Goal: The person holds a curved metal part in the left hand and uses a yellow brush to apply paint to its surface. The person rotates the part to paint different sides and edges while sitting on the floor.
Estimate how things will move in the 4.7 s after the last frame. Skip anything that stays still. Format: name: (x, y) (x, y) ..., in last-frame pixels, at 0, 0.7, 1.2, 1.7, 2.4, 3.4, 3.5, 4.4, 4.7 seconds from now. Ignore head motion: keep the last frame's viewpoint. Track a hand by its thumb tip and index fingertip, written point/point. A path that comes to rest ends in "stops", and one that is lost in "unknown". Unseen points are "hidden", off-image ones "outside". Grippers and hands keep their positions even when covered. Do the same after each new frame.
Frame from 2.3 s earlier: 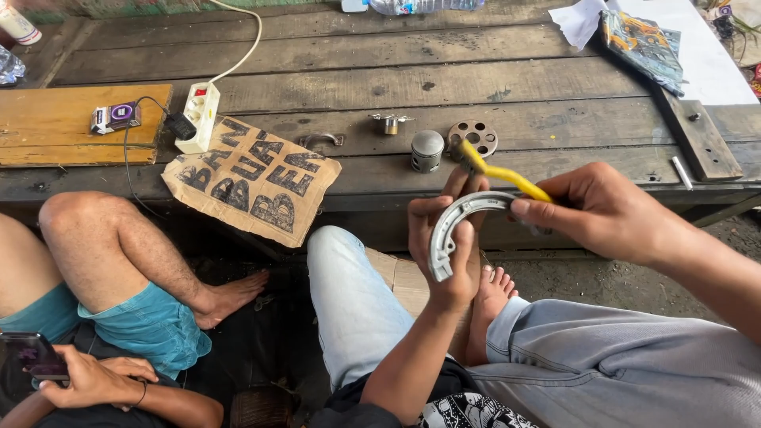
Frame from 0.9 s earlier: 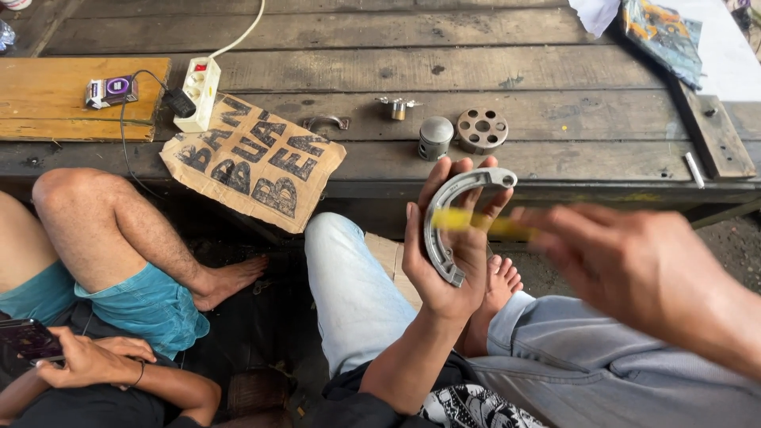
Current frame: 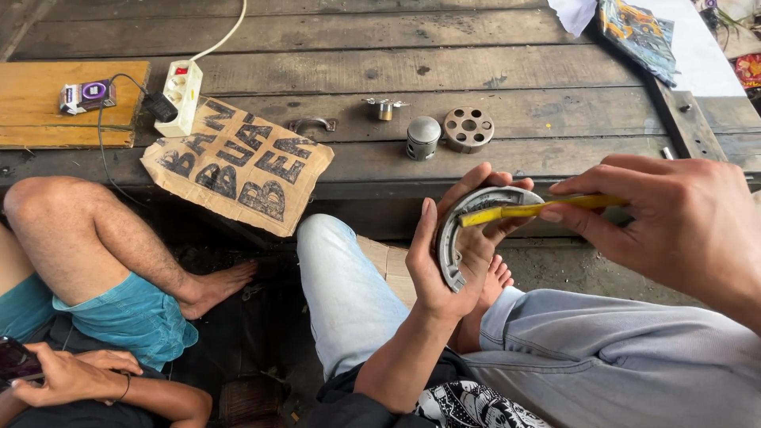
curved metal brake shoe: (453, 216) (450, 215) (452, 219) (456, 211) (448, 166) (434, 190) (433, 192) (447, 198) (452, 198)
yellow-handled brush: (535, 209) (524, 219) (520, 257) (515, 250) (516, 179) (495, 192) (512, 170) (540, 164) (519, 181)
left hand: (430, 200)/(486, 170) (425, 211)/(468, 170) (425, 216)/(470, 176) (435, 196)/(484, 166) (422, 171)/(456, 122) (408, 202)/(436, 153) (407, 200)/(434, 152) (427, 182)/(474, 154) (432, 185)/(474, 154)
right hand: (550, 206)/(559, 195) (546, 226)/(558, 217) (537, 262)/(547, 262) (538, 248)/(548, 242) (549, 190)/(565, 204) (518, 204)/(541, 208) (535, 179)/(561, 191) (562, 158)/(562, 152) (542, 182)/(539, 171)

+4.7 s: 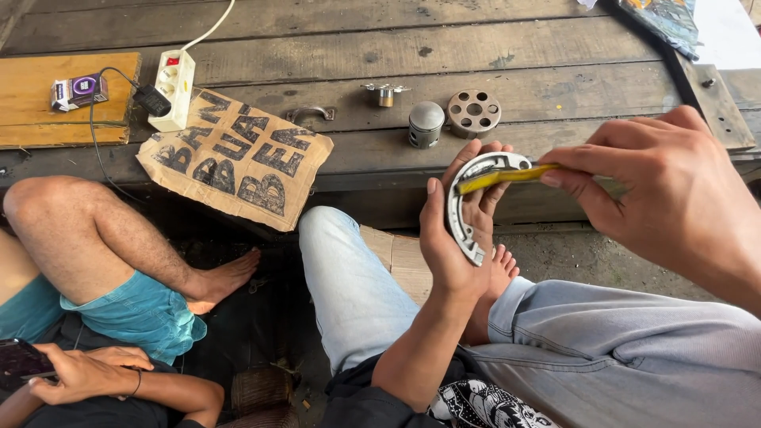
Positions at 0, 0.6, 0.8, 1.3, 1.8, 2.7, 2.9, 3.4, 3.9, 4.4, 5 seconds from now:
curved metal brake shoe: (454, 194) (450, 200) (450, 199) (452, 200) (459, 202) (447, 198) (448, 196) (448, 192) (446, 194) (442, 191) (436, 191)
yellow-handled brush: (527, 174) (538, 160) (525, 170) (528, 164) (539, 160) (531, 155) (539, 150) (530, 151) (524, 156) (522, 158) (534, 143)
left hand: (431, 181)/(477, 146) (425, 184)/(475, 148) (425, 187)/(478, 149) (423, 192)/(471, 148) (432, 188)/(487, 148) (421, 188)/(465, 144) (421, 188)/(462, 142) (422, 187)/(461, 141) (417, 187)/(457, 141) (417, 190)/(452, 144) (411, 192)/(444, 144)
right hand: (552, 174)/(549, 161) (559, 159)/(557, 141) (551, 173)/(546, 154) (549, 161)/(546, 149) (566, 161)/(566, 144) (561, 156)/(560, 143) (569, 151)/(569, 135) (562, 155)/(558, 139) (556, 161)/(551, 143) (552, 164)/(548, 148) (561, 148)/(557, 140)

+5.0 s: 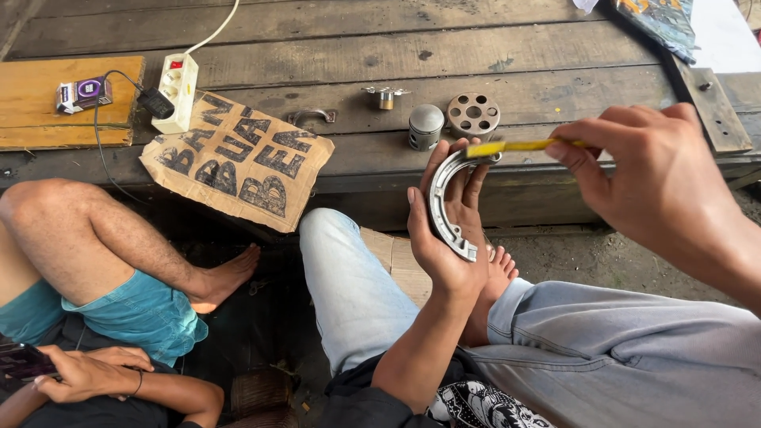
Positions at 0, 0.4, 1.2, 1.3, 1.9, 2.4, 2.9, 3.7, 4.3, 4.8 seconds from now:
curved metal brake shoe: (435, 193) (442, 193) (445, 192) (448, 192) (458, 198) (455, 200) (450, 197) (444, 194) stops
yellow-handled brush: (531, 146) (492, 186) (503, 193) (507, 219) (525, 235) (521, 230) (523, 226) (515, 226) (512, 205) (504, 229)
left hand: (411, 194)/(443, 147) (417, 194)/(451, 148) (413, 192)/(462, 145) (412, 192)/(466, 146) (425, 188)/(492, 147) (419, 191)/(487, 146) (412, 190)/(479, 146) (410, 189)/(471, 144) (402, 192)/(460, 145) (403, 194)/(462, 146)
right hand: (558, 152)/(553, 144) (525, 189)/(516, 191) (538, 193)/(528, 186) (541, 220)/(521, 209) (552, 229)/(540, 219) (549, 228)/(539, 219) (553, 223)/(543, 209) (542, 225)/(534, 213) (552, 207)/(542, 198) (530, 233)/(525, 219)

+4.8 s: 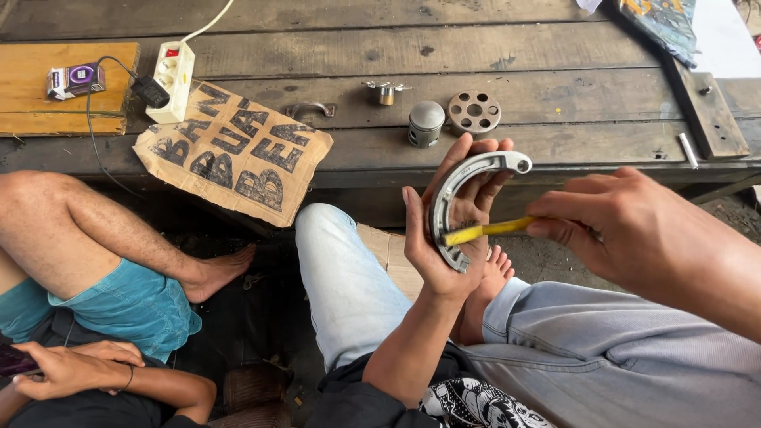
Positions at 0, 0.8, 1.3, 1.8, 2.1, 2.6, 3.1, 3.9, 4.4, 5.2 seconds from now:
curved metal brake shoe: (445, 190) (435, 200) (443, 194) (442, 195) (441, 195) (431, 195) (423, 198) (417, 197) (411, 196) (425, 200)
yellow-handled brush: (507, 227) (550, 173) (549, 157) (551, 154) (558, 145) (558, 138) (557, 138) (542, 149) (528, 153) (527, 120)
left hand: (405, 190)/(466, 142) (401, 210)/(444, 149) (410, 202)/(449, 146) (410, 202)/(450, 146) (409, 198)/(448, 144) (397, 200)/(443, 146) (392, 201)/(436, 148) (385, 199)/(431, 147) (384, 194)/(428, 144) (392, 210)/(435, 153)
right hand: (532, 231)/(528, 218) (581, 169)/(591, 174) (582, 160)/(590, 153) (581, 157)/(583, 149) (587, 150)/(597, 144) (589, 143)/(595, 135) (583, 141)/(584, 141) (567, 153)/(567, 146) (556, 153)/(554, 153) (519, 172)/(501, 168)

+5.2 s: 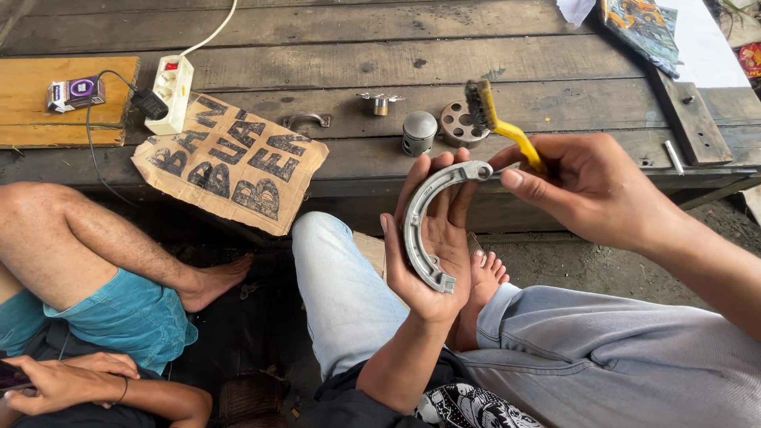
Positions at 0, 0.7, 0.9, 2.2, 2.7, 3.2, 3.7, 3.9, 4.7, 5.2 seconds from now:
curved metal brake shoe: (415, 208) (474, 207) (491, 225) (475, 222) (488, 226) (495, 230) (496, 231) (496, 230) (493, 227) (488, 226)
yellow-handled brush: (511, 131) (546, 120) (542, 134) (540, 192) (551, 192) (555, 200) (561, 200) (559, 198) (550, 210) (539, 223)
left hand: (383, 218)/(424, 164) (445, 195)/(509, 236) (454, 219)/(550, 256) (500, 245)/(512, 215) (527, 273)/(509, 228) (535, 287)/(514, 236) (540, 293)/(514, 236) (541, 293)/(518, 235) (536, 290)/(513, 234) (531, 284)/(515, 221)
right hand: (505, 181)/(488, 176) (532, 171)/(517, 166) (530, 183)/(508, 176) (568, 183)/(560, 180) (566, 192)/(585, 182) (564, 201)/(586, 184) (569, 201)/(591, 183) (567, 194)/(590, 181) (557, 202)/(582, 197) (555, 225)/(565, 213)

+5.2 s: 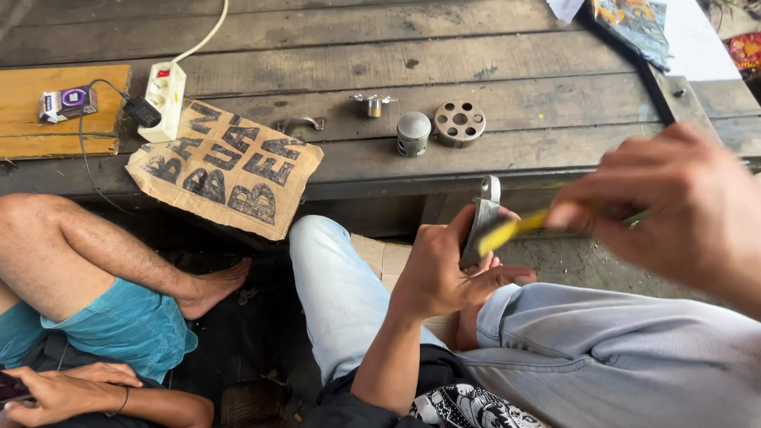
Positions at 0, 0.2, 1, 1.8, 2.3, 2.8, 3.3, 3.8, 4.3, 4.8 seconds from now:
curved metal brake shoe: (482, 225) (487, 226) (466, 222) (488, 238) (485, 231) (495, 235) (473, 234) (477, 235) (477, 232) (459, 227)
yellow-handled brush: (533, 221) (540, 213) (523, 223) (536, 210) (532, 251) (551, 200) (545, 224) (543, 219) (536, 248) (532, 233)
left hand: (526, 282)/(509, 220) (526, 285)/(506, 232) (521, 310)/(478, 165) (526, 341)/(533, 277) (527, 343)/(495, 175) (530, 353)/(541, 263) (511, 346)/(481, 248) (516, 357)/(494, 176) (512, 357)/(526, 248) (406, 285)/(466, 159)
right hand: (548, 222)/(559, 210) (558, 194)/(573, 189) (554, 226)/(533, 210) (569, 209)/(552, 199) (567, 254)/(545, 232) (588, 208)/(573, 190) (580, 223)/(559, 201) (575, 229)/(551, 209) (570, 260)/(542, 236) (565, 242)/(542, 216)

